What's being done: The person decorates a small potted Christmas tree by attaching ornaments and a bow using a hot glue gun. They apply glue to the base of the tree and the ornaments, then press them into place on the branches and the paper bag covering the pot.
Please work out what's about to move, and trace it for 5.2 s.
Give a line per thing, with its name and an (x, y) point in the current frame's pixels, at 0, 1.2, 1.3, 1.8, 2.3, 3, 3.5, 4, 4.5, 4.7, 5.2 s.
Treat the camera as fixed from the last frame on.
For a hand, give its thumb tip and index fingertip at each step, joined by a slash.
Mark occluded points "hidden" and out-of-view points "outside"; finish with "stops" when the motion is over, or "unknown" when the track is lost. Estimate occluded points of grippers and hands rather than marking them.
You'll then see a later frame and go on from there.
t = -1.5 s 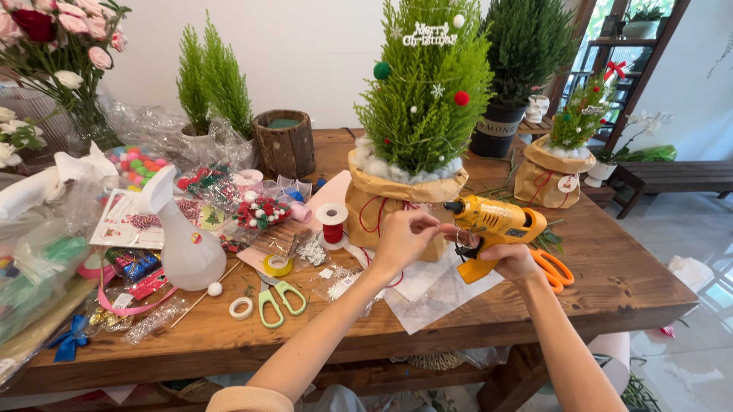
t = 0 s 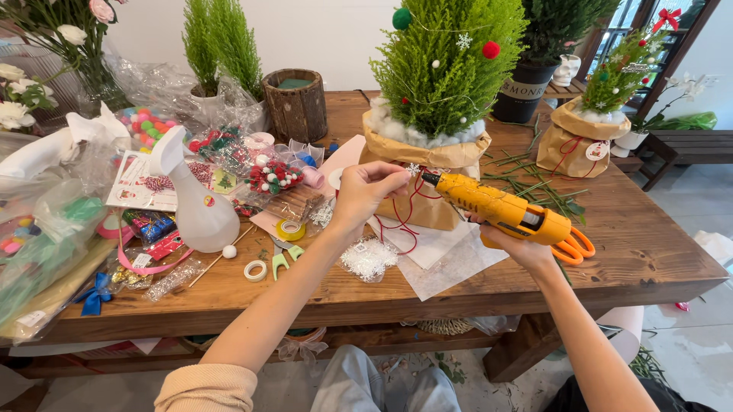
yellow hot glue gun: (504, 211) (507, 206) (518, 214) (545, 223) (547, 225) (546, 228) (449, 229) (399, 259) (402, 260) (403, 259) (413, 246)
small white snowflake ornament: (413, 171) (400, 145) (378, 126) (407, 65) (406, 69) stops
left hand: (408, 176)/(407, 171) (397, 153)/(396, 146) (381, 129)/(381, 123) (407, 71)/(407, 77) (404, 74)/(407, 83) (349, 96)/(370, 88) (326, 223)/(338, 223) (342, 237)/(351, 234) (349, 246)/(353, 240) (346, 244)/(348, 240) (330, 213)/(332, 210)
right hand: (472, 227)/(473, 222) (472, 229)/(478, 218) (488, 233)/(487, 223) (514, 244)/(515, 233) (516, 245)/(517, 235) (519, 249)/(519, 236) (454, 259)/(438, 233) (410, 291)/(394, 265) (413, 291)/(396, 267) (413, 292)/(397, 268) (414, 279)/(403, 256)

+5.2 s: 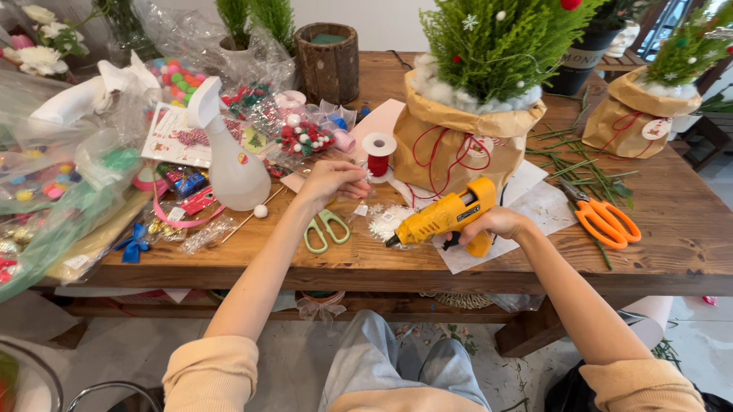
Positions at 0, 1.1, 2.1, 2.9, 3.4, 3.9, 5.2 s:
yellow hot glue gun: (450, 214) (568, 182) (554, 188) (548, 190) (580, 194) (591, 203) (617, 208)
small white snowflake ornament: (365, 172) (449, 135) (471, 143) (470, 142) (466, 88) (473, 88) (475, 86)
left hand: (366, 175)/(367, 172) (447, 138)/(449, 132) (459, 139)/(465, 148) (464, 140)/(467, 147) (460, 92)/(459, 88) (473, 89)/(470, 87) (476, 82)/(467, 81)
right hand: (450, 247)/(438, 224) (516, 197)/(524, 192) (506, 197)/(512, 198) (501, 202)/(509, 199) (539, 207)/(542, 202) (557, 214)/(558, 211) (578, 218)/(584, 201)

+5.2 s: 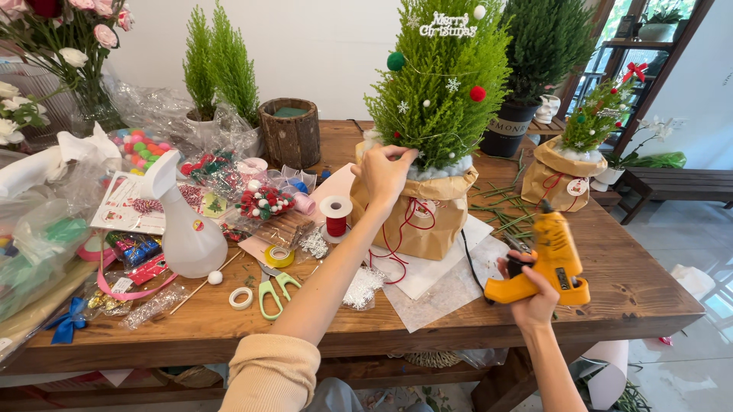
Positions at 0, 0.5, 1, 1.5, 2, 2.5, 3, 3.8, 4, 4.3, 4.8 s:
yellow hot glue gun: (555, 259) (573, 271) (575, 270) (569, 267) (569, 267) (563, 263) (562, 265) (564, 267) (564, 266) (552, 267) (546, 272)
left hand: (419, 151)/(412, 151) (412, 155)/(404, 156) (419, 159)/(411, 160) (418, 161)/(415, 161) (421, 155)/(417, 157) (416, 153)/(413, 156) (414, 155)/(411, 157) (396, 144)/(397, 145) (342, 126)/(345, 117) (405, 157)/(394, 149) (408, 174)/(400, 172)
right hand: (524, 269)/(528, 253) (545, 272)/(546, 265) (545, 273)/(546, 265) (538, 268)/(535, 258) (539, 267)/(535, 258) (534, 263)/(529, 254) (533, 263)/(529, 253) (534, 264)/(530, 254) (532, 264)/(528, 254) (528, 258)/(522, 253) (507, 279)/(505, 296)

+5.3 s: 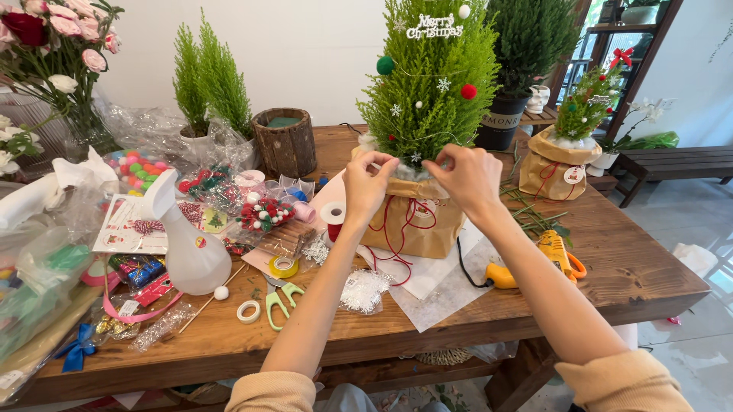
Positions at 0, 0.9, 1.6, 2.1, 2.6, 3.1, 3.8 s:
left hand: (399, 163)/(395, 162) (396, 164)/(395, 162) (317, 124)/(318, 137) (250, 130)/(240, 124) (440, 172)/(421, 167) (434, 192)/(433, 190) (422, 180)/(425, 193)
right hand: (427, 163)/(439, 164) (415, 153)/(432, 160) (417, 152)/(433, 161) (421, 160)/(436, 173) (440, 191)/(443, 186) (441, 166)/(426, 180) (416, 243)/(427, 272)

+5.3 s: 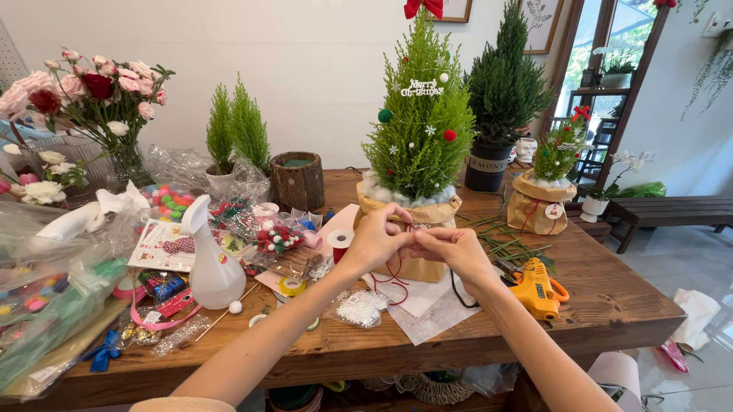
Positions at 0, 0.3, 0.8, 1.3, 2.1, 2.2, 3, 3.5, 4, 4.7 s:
small white snowflake ornament: hidden hidden hidden hidden hidden hidden hidden (364, 259) (391, 259) hidden
left hand: (417, 239)/(412, 224) (387, 241)/(391, 234) (299, 237)/(300, 230) (277, 262)/(280, 256) (340, 297)/(347, 288) (343, 297)/(347, 286) (331, 282)/(330, 280) (363, 261)/(363, 260) (390, 258)/(393, 257) (381, 193)/(381, 194)
right hand: (411, 234)/(407, 233) (386, 233)/(386, 235) (428, 281)/(435, 290) (518, 301)/(514, 296) (370, 315)/(367, 310) (369, 315)/(367, 311) (367, 310)/(365, 308) (376, 278)/(377, 261) (391, 266)/(388, 259) (403, 290)/(400, 287)

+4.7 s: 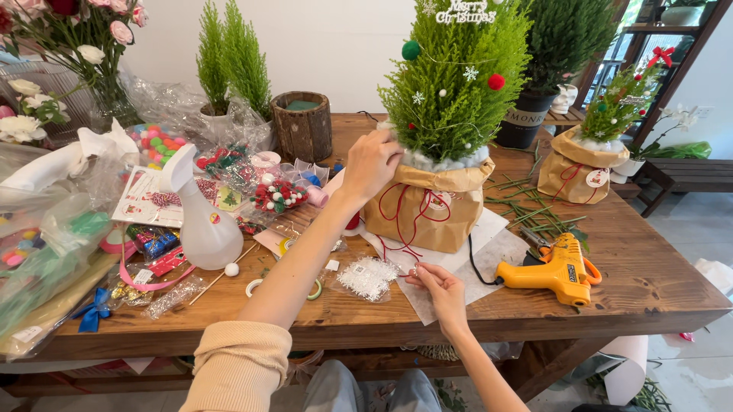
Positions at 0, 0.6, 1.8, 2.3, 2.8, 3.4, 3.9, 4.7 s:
yellow hot glue gun: (564, 270) (564, 270) (564, 270) (566, 258) (626, 257) (512, 239) (502, 238) (500, 246)
small white snowflake ornament: hidden hidden hidden hidden (389, 215) (420, 199) (426, 198) (427, 197)
left hand: (401, 153)/(401, 155) (395, 146)/(400, 140) (383, 136)/(384, 132) (418, 237)/(419, 235) (388, 215)/(387, 217) (418, 201)/(419, 202) (419, 197)/(423, 202) (424, 191)/(424, 195)
right hand: (419, 268)/(415, 263) (416, 270)/(413, 262) (535, 274)/(537, 270) (540, 245)/(536, 266) (562, 249)/(588, 235) (477, 258)/(478, 245) (482, 263)/(474, 253) (481, 264)/(479, 262)

